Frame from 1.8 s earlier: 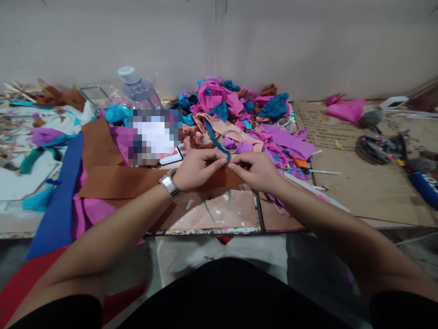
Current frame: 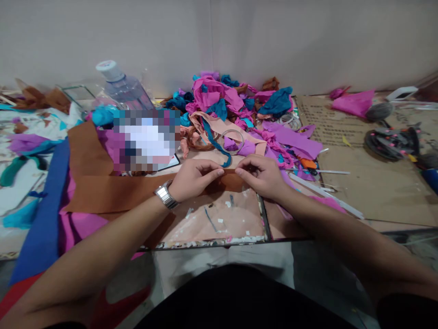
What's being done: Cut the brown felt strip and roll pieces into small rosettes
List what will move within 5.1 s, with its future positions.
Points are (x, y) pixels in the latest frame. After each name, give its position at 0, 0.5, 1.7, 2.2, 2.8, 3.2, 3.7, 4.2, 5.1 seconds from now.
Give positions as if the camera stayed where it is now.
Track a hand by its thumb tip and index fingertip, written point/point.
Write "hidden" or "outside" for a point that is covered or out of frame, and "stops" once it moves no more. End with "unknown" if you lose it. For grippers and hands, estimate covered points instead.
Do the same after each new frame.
right hand: (236, 171)/(238, 171) (235, 172)/(236, 174) (234, 178)/(229, 174) (234, 179)/(229, 177) (235, 178)/(230, 178) (234, 178)/(230, 177) (234, 176)/(231, 174) (234, 176)/(233, 175) (234, 174)/(234, 177)

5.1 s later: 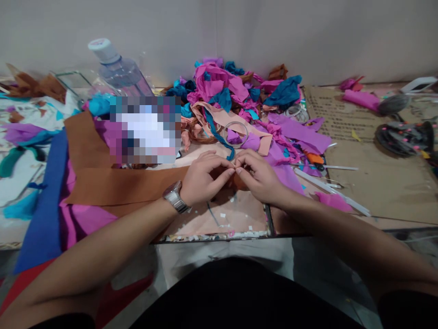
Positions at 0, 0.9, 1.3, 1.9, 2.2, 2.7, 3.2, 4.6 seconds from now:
left hand: (234, 170)/(234, 171) (233, 173)/(233, 174) (226, 163)/(224, 165) (232, 174)/(231, 174) (233, 175)/(231, 176) (231, 174)/(232, 177) (234, 173)/(233, 180) (232, 170)/(233, 178)

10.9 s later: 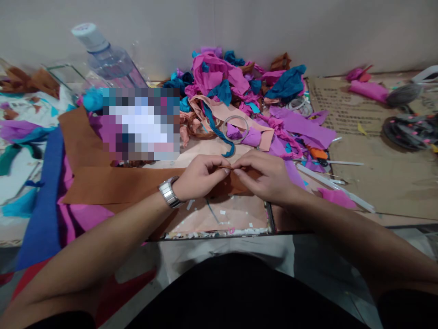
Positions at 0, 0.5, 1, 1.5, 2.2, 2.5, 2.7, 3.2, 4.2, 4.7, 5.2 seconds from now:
left hand: (230, 171)/(231, 176) (231, 172)/(231, 178) (230, 169)/(231, 175) (233, 167)/(229, 176) (232, 165)/(227, 175) (232, 167)/(229, 174) (231, 166)/(229, 172) (232, 166)/(231, 171) (231, 167)/(232, 169) (231, 166)/(232, 167) (228, 163)/(228, 164)
right hand: (238, 171)/(233, 170) (236, 169)/(233, 168) (237, 170)/(232, 171) (237, 171)/(232, 169) (239, 170)/(233, 170) (238, 170)/(234, 169) (238, 168)/(235, 168) (238, 167)/(236, 167) (237, 166)/(237, 167) (237, 163)/(236, 165) (240, 162)/(242, 165)

